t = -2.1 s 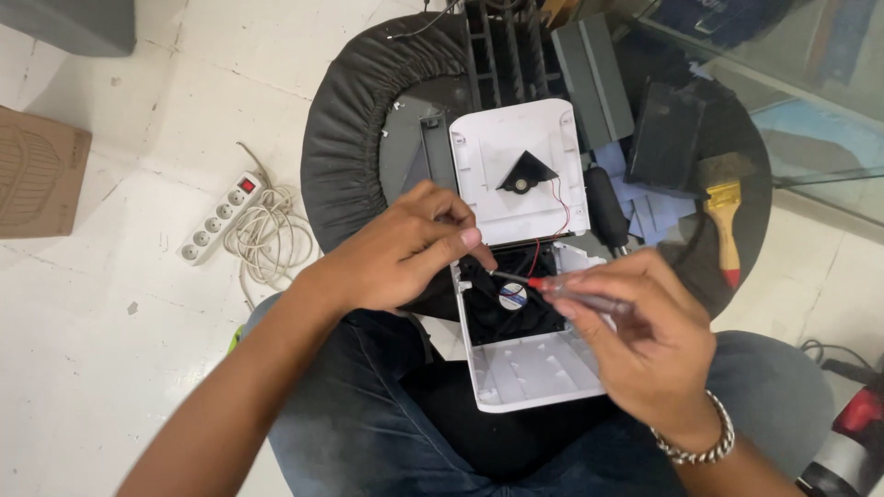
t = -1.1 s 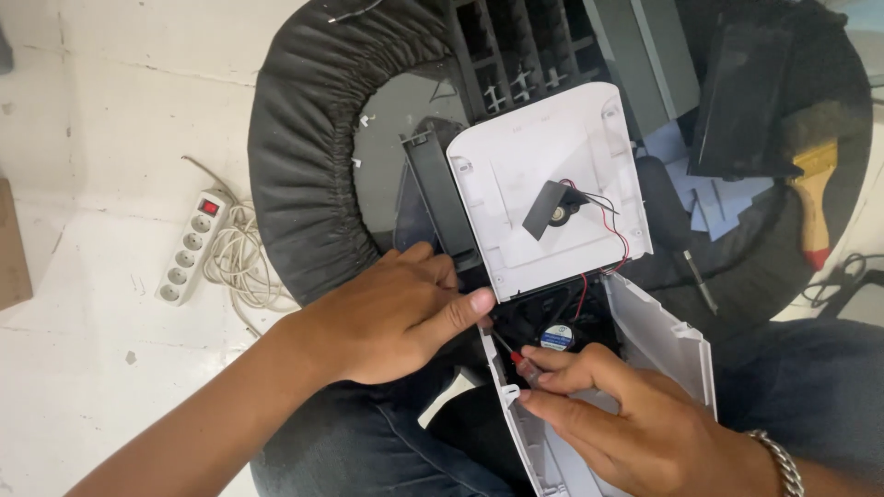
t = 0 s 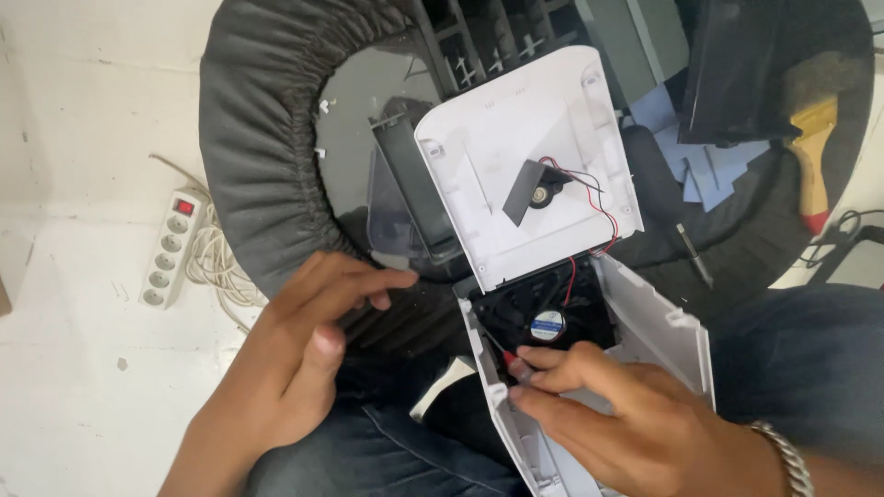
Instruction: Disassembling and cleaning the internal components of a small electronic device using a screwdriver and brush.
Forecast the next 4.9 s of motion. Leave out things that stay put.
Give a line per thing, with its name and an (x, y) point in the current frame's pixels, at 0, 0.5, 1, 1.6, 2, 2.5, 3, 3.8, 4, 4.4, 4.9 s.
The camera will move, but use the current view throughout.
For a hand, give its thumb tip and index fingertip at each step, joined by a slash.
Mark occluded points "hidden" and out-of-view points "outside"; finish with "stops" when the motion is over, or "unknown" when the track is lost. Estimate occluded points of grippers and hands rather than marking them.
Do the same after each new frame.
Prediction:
clear-handled screwdriver with red collar: (515, 363) outside (782, 353) hidden hidden hidden hidden hidden hidden (562, 331) (560, 345)
white plastic housing with black fan: (587, 370) (587, 370) (593, 378) (585, 382) (582, 391) (600, 384) (598, 387) (607, 401) (626, 427) stops
left hand: (327, 331)/(411, 280) (433, 414)/(439, 344) (479, 381)/(493, 339) (485, 403)/(466, 341) (449, 338)/(458, 336) (479, 308)/(479, 313) (474, 339)/(469, 318) (476, 335)/(474, 326) (443, 329)/(436, 324) (478, 351)/(480, 352) (516, 345)/(519, 343)
right hand: (550, 414)/(525, 392) outside (668, 375)/(734, 311) (559, 399)/(519, 358) (560, 404)/(524, 361) (564, 393)/(551, 366) (569, 409)/(526, 363) (579, 414)/(533, 364) (579, 425)/(541, 376) (567, 361)/(552, 331) (539, 370)/(530, 348)

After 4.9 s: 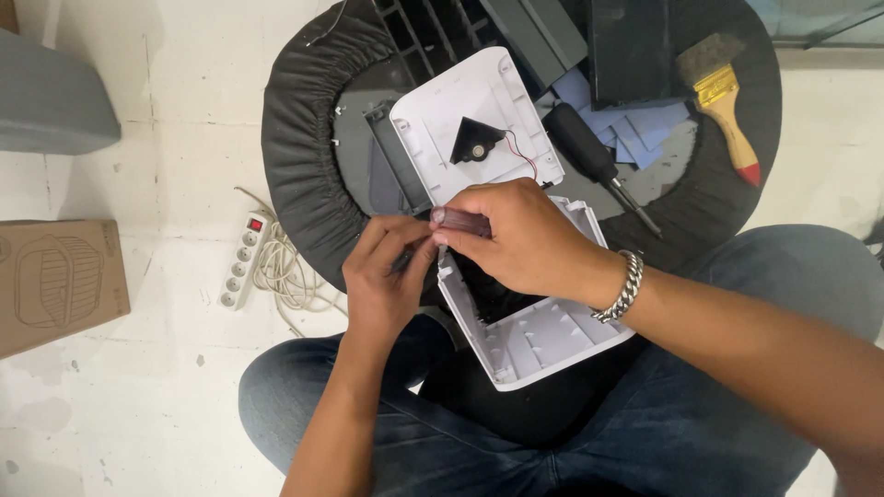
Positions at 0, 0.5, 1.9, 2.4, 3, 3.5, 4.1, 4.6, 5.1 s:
clear-handled screwdriver with red collar: (461, 221) (470, 214) (447, 254) (449, 231) (458, 229) (640, 244) (616, 247) (650, 229) (431, 237)
left hand: (439, 231)/(437, 225) (427, 235)/(421, 230) (440, 269)/(430, 249) (437, 270)/(427, 250) (420, 261)/(427, 246) (426, 307)/(427, 251) (446, 307)/(431, 247) (448, 298)/(429, 247) (447, 298)/(426, 248)
right hand: (446, 237)/(442, 226) (461, 233)/(459, 223) (456, 265)/(456, 262) (456, 256)/(459, 239) (464, 250)/(465, 231) (599, 264)/(619, 229) (588, 253)/(598, 248) (615, 241)/(631, 208) (485, 244)/(469, 225)

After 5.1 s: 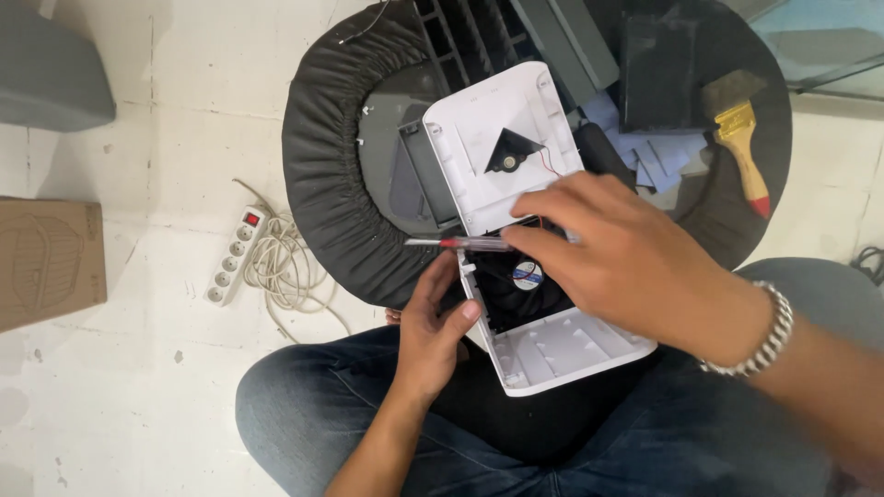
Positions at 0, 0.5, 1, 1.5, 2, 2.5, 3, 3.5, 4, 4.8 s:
clear-handled screwdriver with red collar: (477, 243) (442, 217) (448, 231) (506, 244) (484, 249) (475, 255) (472, 259) (471, 270) stops
left hand: (474, 305)/(449, 254) (480, 305)/(449, 252) (475, 302)/(443, 251) (468, 299)/(443, 251) (469, 297)/(445, 250) (467, 297)/(444, 250) (464, 295)/(445, 252) (462, 292)/(445, 251) stops
right hand: (531, 253)/(518, 233) (495, 284)/(468, 227) (486, 247)/(478, 230) (508, 254)/(494, 229) (489, 262)/(479, 235) (483, 266)/(471, 245) (490, 264)/(480, 260) (472, 273)/(488, 263) (484, 276)/(472, 258) (480, 271)/(479, 271)

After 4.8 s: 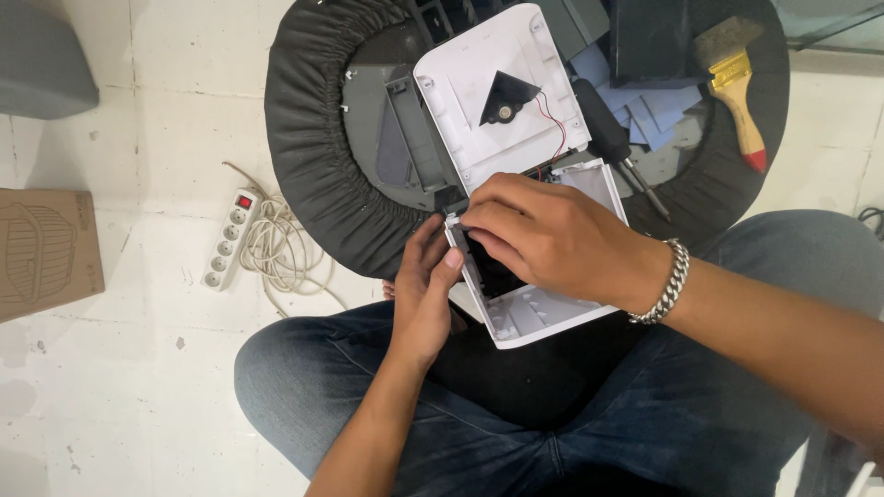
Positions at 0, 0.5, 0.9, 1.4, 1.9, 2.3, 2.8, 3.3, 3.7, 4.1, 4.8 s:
clear-handled screwdriver with red collar: (466, 226) (465, 229) (466, 229) (470, 228) (473, 224) (472, 223) (472, 226) (475, 239) (480, 240) (485, 230) (469, 240)
left hand: (457, 249)/(437, 216) (457, 248)/(437, 215) (456, 249)/(436, 217) (456, 248)/(435, 216) (458, 249)/(436, 216) (458, 248)/(436, 216) (458, 248)/(435, 216) (498, 295)/(453, 251) (509, 307)/(445, 253) (511, 303)/(447, 251) (507, 299)/(448, 248)
right hand: (474, 228)/(473, 228) (469, 232)/(469, 224) (470, 232)/(475, 230) (473, 231)/(476, 227) (477, 233)/(484, 226) (478, 232)/(484, 223) (472, 235)/(483, 221) (481, 247)/(482, 242) (479, 246)/(469, 240) (478, 236)/(480, 225) (473, 245)/(461, 238)

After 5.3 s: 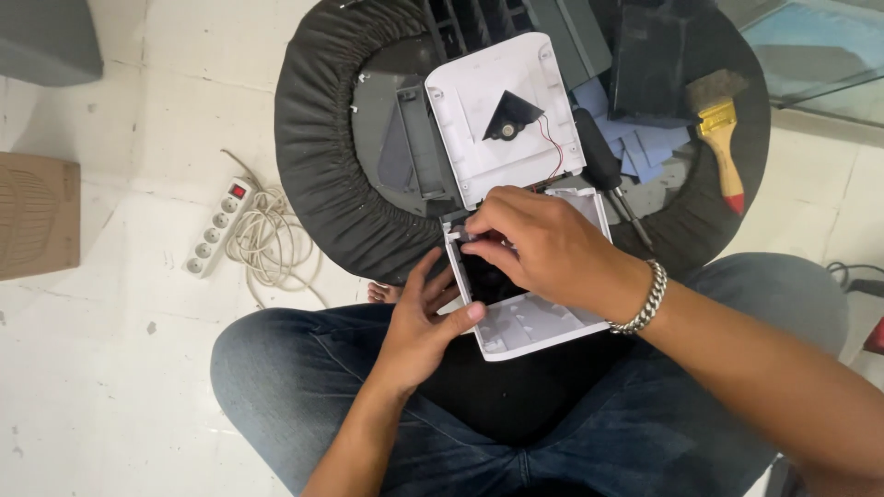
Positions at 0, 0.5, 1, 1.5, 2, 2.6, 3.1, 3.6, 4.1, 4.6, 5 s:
clear-handled screwdriver with red collar: (474, 236) (564, 197) (721, 126) (674, 181) (669, 181) (643, 162) (620, 163) (602, 163) (580, 169) (682, 209) (673, 213)
white plastic cover with wired black part: (504, 120) (504, 120) (504, 120) (504, 120) (516, 115) (518, 105) (441, 108) (402, 117) (444, 120) (476, 123) (476, 123)
small silver screw: hidden hidden hidden hidden hidden hidden hidden hidden hidden (634, 174) (615, 196)
left hand: (486, 309)/(438, 253) (399, 231)/(393, 216) (365, 132)/(363, 115) (422, 167)/(427, 153) (493, 141)/(447, 125) (472, 151)/(426, 108) (420, 151)/(388, 120) (383, 162)/(366, 140) (433, 159)/(390, 143) (424, 186)/(393, 165) (405, 286)/(410, 270)
right hand: (472, 243)/(477, 235) (567, 213)/(585, 176) (805, 80)/(835, 72) (651, 187)/(662, 179) (661, 188)/(665, 182) (609, 155)/(602, 122) (628, 131)/(606, 118) (579, 160)/(579, 147) (566, 163)/(568, 158) (634, 178)/(639, 169) (612, 198)/(623, 188)

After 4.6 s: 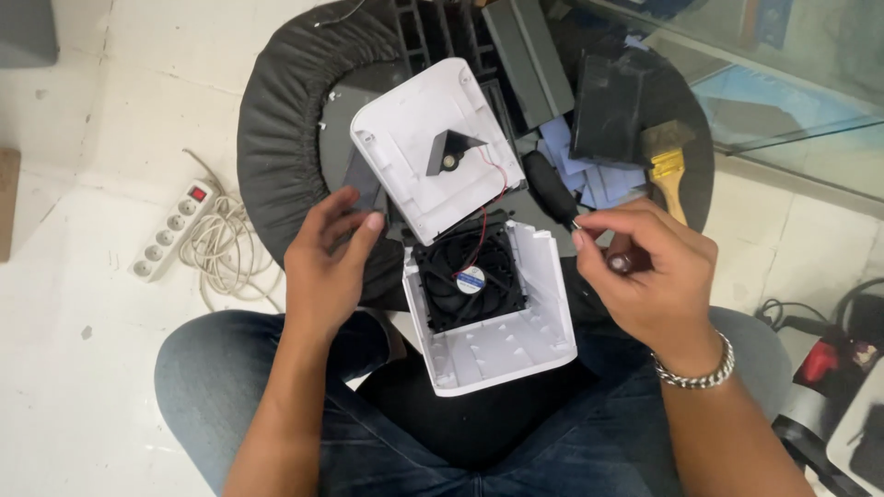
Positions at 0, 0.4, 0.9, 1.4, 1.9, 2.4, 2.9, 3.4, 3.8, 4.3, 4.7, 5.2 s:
clear-handled screwdriver with red collar: (619, 261) (607, 268) (562, 282) (586, 285) (563, 293) (545, 300) (523, 310) (495, 322) (495, 310) (439, 320) (443, 330) (494, 299)
white plastic housing with black fan: (489, 304) (489, 304) (487, 315) (494, 320) (505, 319) (503, 327) (502, 318) (487, 324) stops
small silver screw: (577, 224) (556, 246) (519, 260) (545, 256) hidden hidden hidden (425, 344) (434, 323) hidden hidden hidden
left hand: (378, 217)/(349, 193) (354, 314)/(361, 298) (450, 348)/(475, 325) (403, 347)/(433, 323) (417, 335)/(423, 320) (416, 332)/(422, 319) (401, 330)/(409, 317) (421, 365)/(415, 352) (431, 330)/(423, 326) (395, 329)/(398, 306) (387, 313)/(413, 318) (401, 315)/(410, 307)
right hand: (578, 227)/(581, 220) (553, 248)/(564, 240) (527, 265)/(521, 259) (551, 260)/(549, 256) (470, 320)/(466, 319) (442, 337)/(449, 336) (441, 330)/(451, 326) (431, 353)/(425, 343) (439, 328)/(434, 325) (428, 330)/(436, 328) (429, 340)/(436, 336) (421, 346)/(435, 342)

